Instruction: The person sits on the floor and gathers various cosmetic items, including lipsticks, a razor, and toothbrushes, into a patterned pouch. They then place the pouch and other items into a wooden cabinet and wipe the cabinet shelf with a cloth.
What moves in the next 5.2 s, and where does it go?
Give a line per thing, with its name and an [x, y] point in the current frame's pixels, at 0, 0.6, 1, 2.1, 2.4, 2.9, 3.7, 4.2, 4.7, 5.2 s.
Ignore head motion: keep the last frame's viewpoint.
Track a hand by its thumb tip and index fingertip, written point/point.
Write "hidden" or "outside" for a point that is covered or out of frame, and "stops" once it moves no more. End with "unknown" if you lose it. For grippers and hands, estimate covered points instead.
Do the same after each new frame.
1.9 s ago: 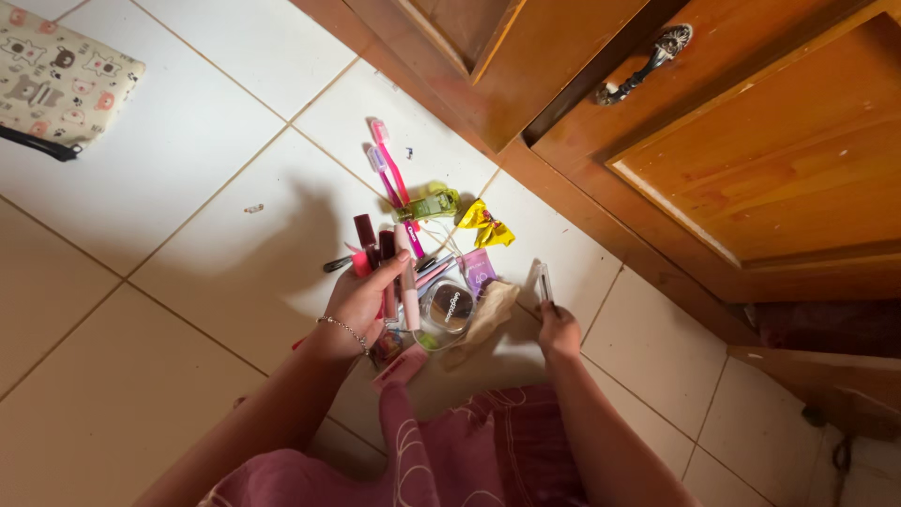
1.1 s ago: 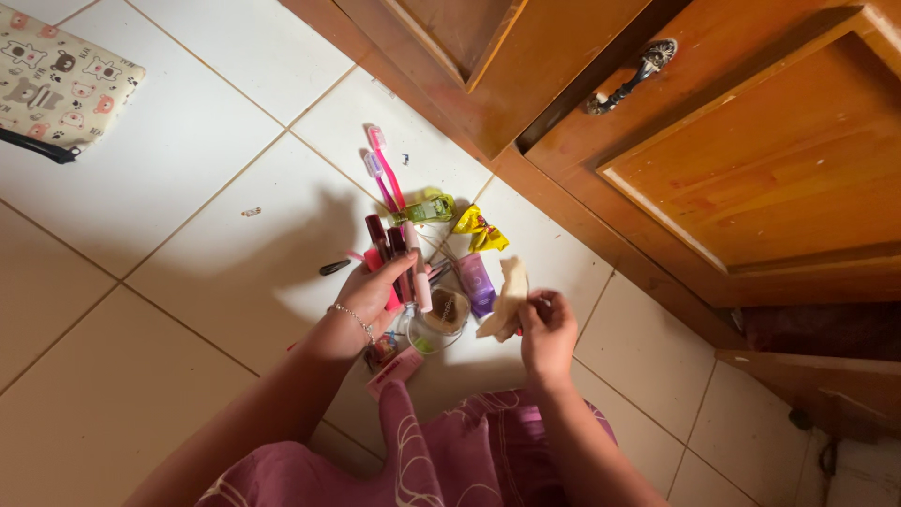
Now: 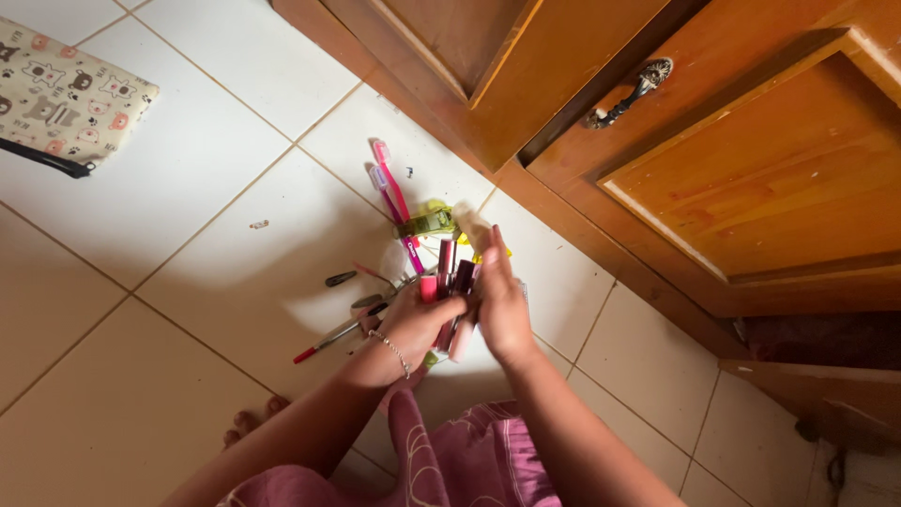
bunch of lipstick tubes: [449, 289] [453, 292] [463, 311] [460, 309] [466, 316] [442, 300] [405, 266] [421, 279] [410, 273] [423, 279]
crumpled beige cloth: [474, 232] [480, 255] [510, 275] [493, 269] [529, 250] [495, 297] [438, 333] [446, 342] [441, 357] [455, 316]
left hand: [466, 301]/[470, 296] [467, 295]/[477, 285] [476, 332]/[479, 317] [478, 334]/[472, 336] [484, 342]/[484, 339] [462, 325]/[463, 318] [432, 269]/[423, 249] [451, 298]/[436, 271] [438, 292]/[425, 269] [447, 295]/[448, 272]
right hand: [501, 251]/[487, 233] [488, 286]/[487, 259] [541, 254]/[522, 259] [512, 275]/[498, 281] [567, 229]/[543, 244] [494, 295]/[479, 306] [444, 324]/[449, 354] [446, 338]/[449, 357] [451, 334]/[461, 366] [446, 317]/[439, 314]

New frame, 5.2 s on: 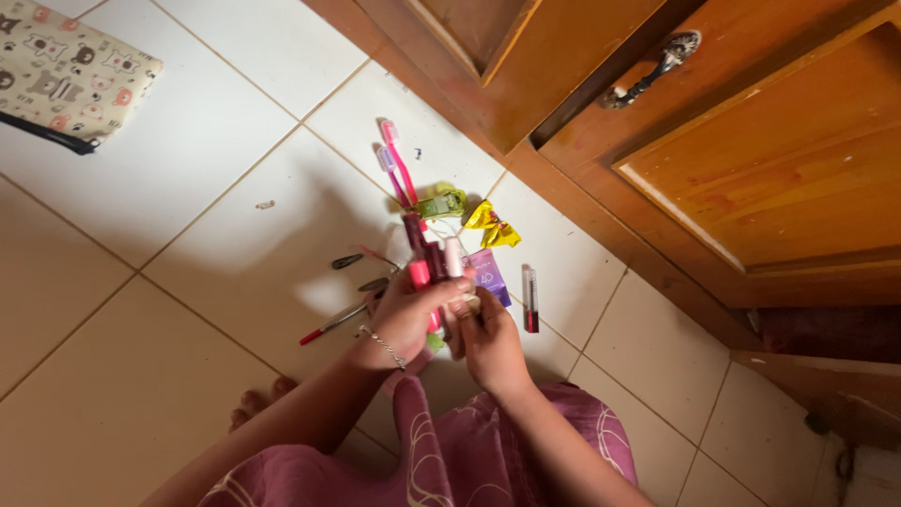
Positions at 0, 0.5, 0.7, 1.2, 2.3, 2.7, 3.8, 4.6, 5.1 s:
bunch of lipstick tubes: [434, 265] [426, 265] [423, 261] [429, 274] [471, 317] [449, 330] [447, 293] [408, 247] [418, 261]
crumpled beige cloth: [466, 303] [467, 306] [448, 318] [496, 301] [497, 274] [453, 301] [468, 308] [465, 298] [480, 292]
left hand: [458, 281]/[459, 258] [444, 268]/[451, 256] [441, 261]/[446, 248] [455, 273]/[458, 270] [462, 348]/[446, 339] [465, 350]/[450, 340] [453, 320]/[444, 318] [441, 256]/[438, 254] [443, 263]/[453, 265]
right hand: [456, 304]/[449, 301] [473, 291]/[454, 314] [451, 316]/[440, 328] [520, 284]/[496, 319] [534, 257]/[494, 266] [451, 311]/[449, 298] [477, 276]/[457, 284] [446, 288]/[433, 314] [472, 278]/[461, 328]

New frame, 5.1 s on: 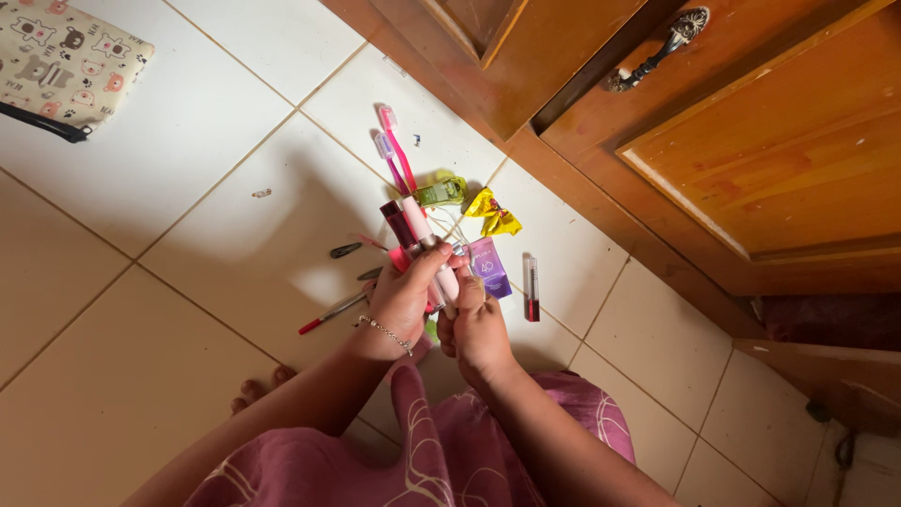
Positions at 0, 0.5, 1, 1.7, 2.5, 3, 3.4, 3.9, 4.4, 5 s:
bunch of lipstick tubes: [417, 248] [388, 212] [376, 217] [429, 268] [346, 228] [346, 233] [320, 221] [318, 234] [341, 248] [328, 246]
clear lip gloss with dark red cap: [531, 287] [531, 287] [534, 281] [464, 278] hidden hidden hidden hidden hidden hidden
crumpled beige cloth: [478, 281] [492, 275] [471, 299] [471, 299] [460, 292] [528, 285] [530, 271] stops
clear compact with dark label: [451, 290] [451, 290] [451, 290] [451, 290] [451, 290] [451, 290] [451, 290] [454, 287] [470, 286] [468, 286]
left hand: [442, 250]/[452, 252] [417, 217]/[419, 214] [404, 230]/[400, 222] [452, 281]/[456, 275] [371, 238]/[369, 241] [371, 248]/[373, 243] [348, 238]/[347, 231] [343, 252]/[343, 246] [363, 264]/[364, 268] [354, 257]/[353, 258]
right hand: [471, 266]/[461, 316] [469, 276]/[468, 289] [533, 309]/[547, 299] [487, 256]/[484, 253] [467, 285]/[474, 268] [538, 273]/[546, 265] [546, 275]/[551, 271] [458, 307]/[464, 268] [479, 318]/[492, 274] [453, 298]/[456, 287]

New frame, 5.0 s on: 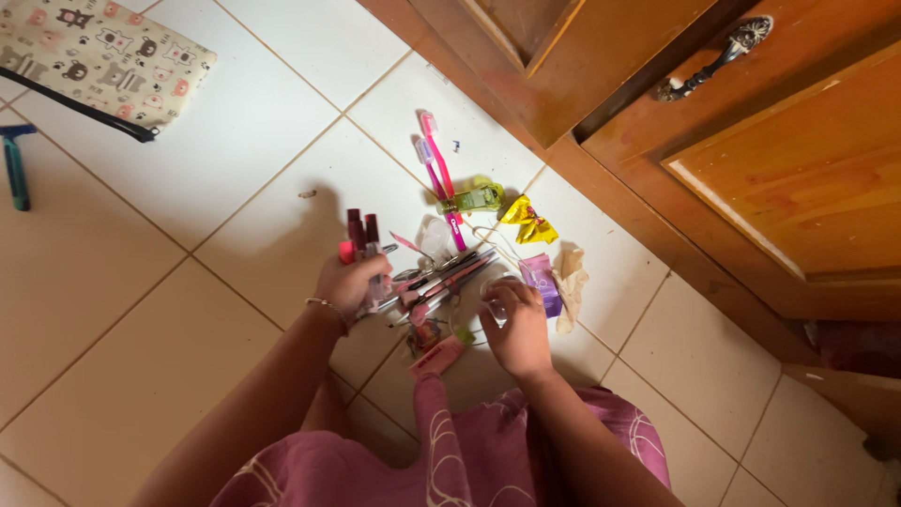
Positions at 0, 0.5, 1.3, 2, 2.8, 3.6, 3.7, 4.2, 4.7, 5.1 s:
bunch of lipstick tubes: [362, 249] [447, 279] [435, 234] [474, 251] [543, 272] [496, 271] [474, 250] [460, 223] [394, 183] [390, 196]
patterned zip pouch: [104, 62] [104, 62] [104, 62] [87, 37] [398, 185] [445, 142] [471, 176] [519, 229] [440, 196] [434, 209]
left hand: [386, 262]/[385, 263] [466, 295]/[476, 287] [391, 194]/[412, 215] [173, 116]/[151, 127] [359, 250]/[364, 242] [375, 217]/[404, 161] [396, 242]/[412, 196] [422, 271]/[447, 207] [382, 222]/[384, 159] [375, 235]/[379, 177]
right hand: [482, 307]/[486, 296] [452, 318]/[466, 267] [426, 254]/[419, 235] [463, 269]/[464, 245] [527, 279]/[527, 260] [481, 285]/[471, 258] [463, 259]/[455, 239] [441, 227]/[452, 209] [526, 298]/[530, 296] [484, 316]/[518, 280]

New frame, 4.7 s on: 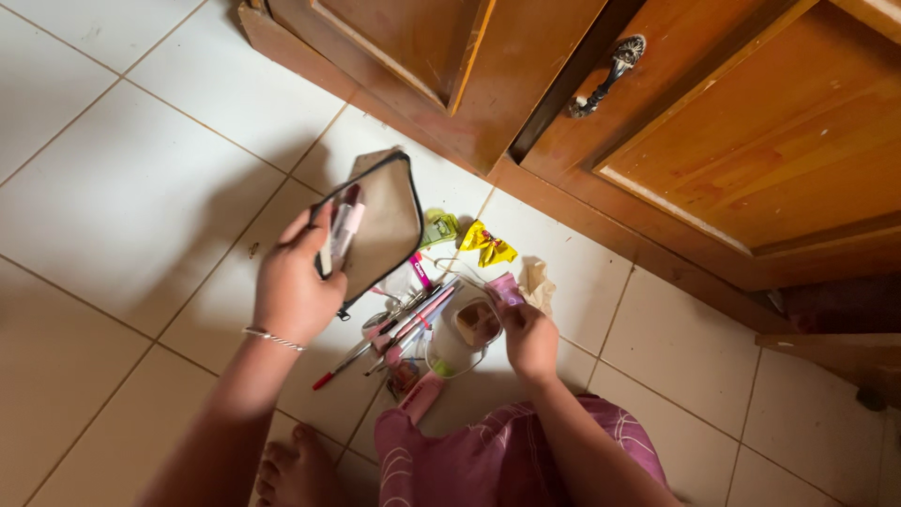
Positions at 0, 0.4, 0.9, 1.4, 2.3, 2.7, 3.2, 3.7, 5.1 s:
bunch of lipstick tubes: [342, 225] [344, 238] [370, 256] [354, 258] [327, 262] [330, 262] hidden hidden hidden
patterned zip pouch: [369, 230] [373, 243] [384, 252] [380, 242] [335, 237] [339, 240] [359, 256] [362, 260] [316, 254]
clear compact with dark label: [474, 323] [475, 317] [471, 270] [390, 231] [331, 224] [335, 226] [361, 244] [355, 242] hidden
banded bundle of makeup brushes: [414, 321] [414, 321] [414, 321] [414, 321] [424, 309] [448, 314] [415, 275] [403, 301] [333, 242]
left hand: [338, 265]/[327, 205] [337, 278]/[329, 222] [355, 288]/[346, 231] [361, 291]/[356, 236] [324, 268]/[307, 217] [330, 269]/[315, 216] [363, 291]/[342, 227] [358, 293]/[332, 219] [299, 300]/[297, 235]
right hand: [502, 311]/[507, 308] [466, 336]/[492, 294] [480, 271]/[476, 250] [379, 234]/[412, 213] [451, 320]/[445, 296] [473, 336]/[465, 303] [411, 305]/[398, 299] [411, 314]/[402, 316] [333, 275]/[313, 254]

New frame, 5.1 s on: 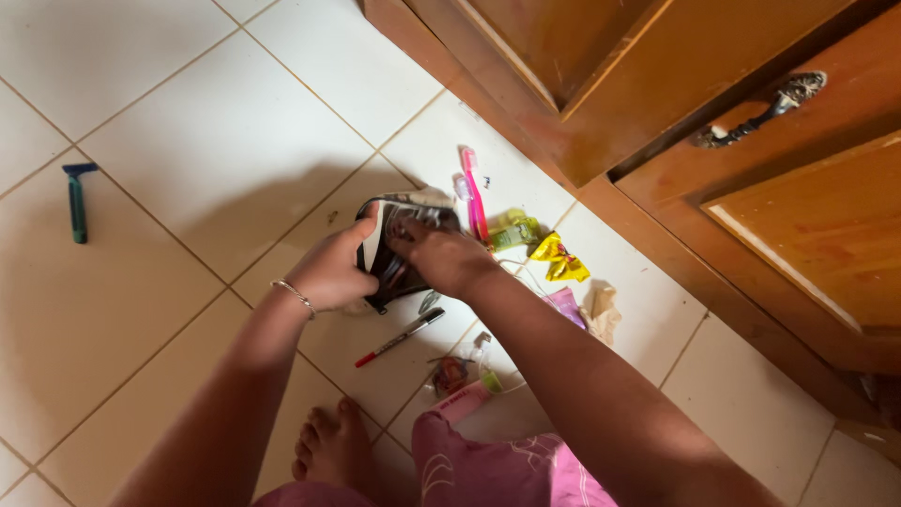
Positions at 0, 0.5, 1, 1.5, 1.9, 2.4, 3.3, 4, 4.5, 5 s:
patterned zip pouch: [408, 246] [364, 229] [386, 238] [408, 247] [419, 261] [420, 266] [468, 289] [440, 286] [443, 277] [446, 287]
banded bundle of makeup brushes: [408, 232] [358, 222] [386, 239] [405, 247] [417, 267] [417, 272] hidden [434, 291] [441, 292] [448, 294]
red-capped pen: [400, 337] [387, 356] [477, 256] [453, 230] [421, 287] [422, 292] hidden [445, 308] hidden hidden
purple cosmetic tube: [565, 306] [565, 306] [565, 306] [565, 306] [565, 306] [565, 306] [565, 306] [571, 315] [464, 319] [426, 289]
left hand: [365, 284]/[372, 218] [341, 253]/[336, 186] [351, 272]/[338, 209] [379, 277]/[397, 216] [377, 292]/[380, 222] [384, 292]/[392, 226] [438, 333]/[431, 247] [410, 319]/[402, 244] [423, 329]/[426, 251] [418, 327]/[417, 248]
right hand: [404, 266]/[388, 240] [422, 356]/[412, 343] [488, 275]/[490, 260] [455, 251]/[453, 239] [439, 337]/[435, 325] [464, 399]/[461, 365] [432, 271]/[436, 271] [571, 321]/[583, 321] [471, 308]/[470, 313] [506, 287]/[497, 283]

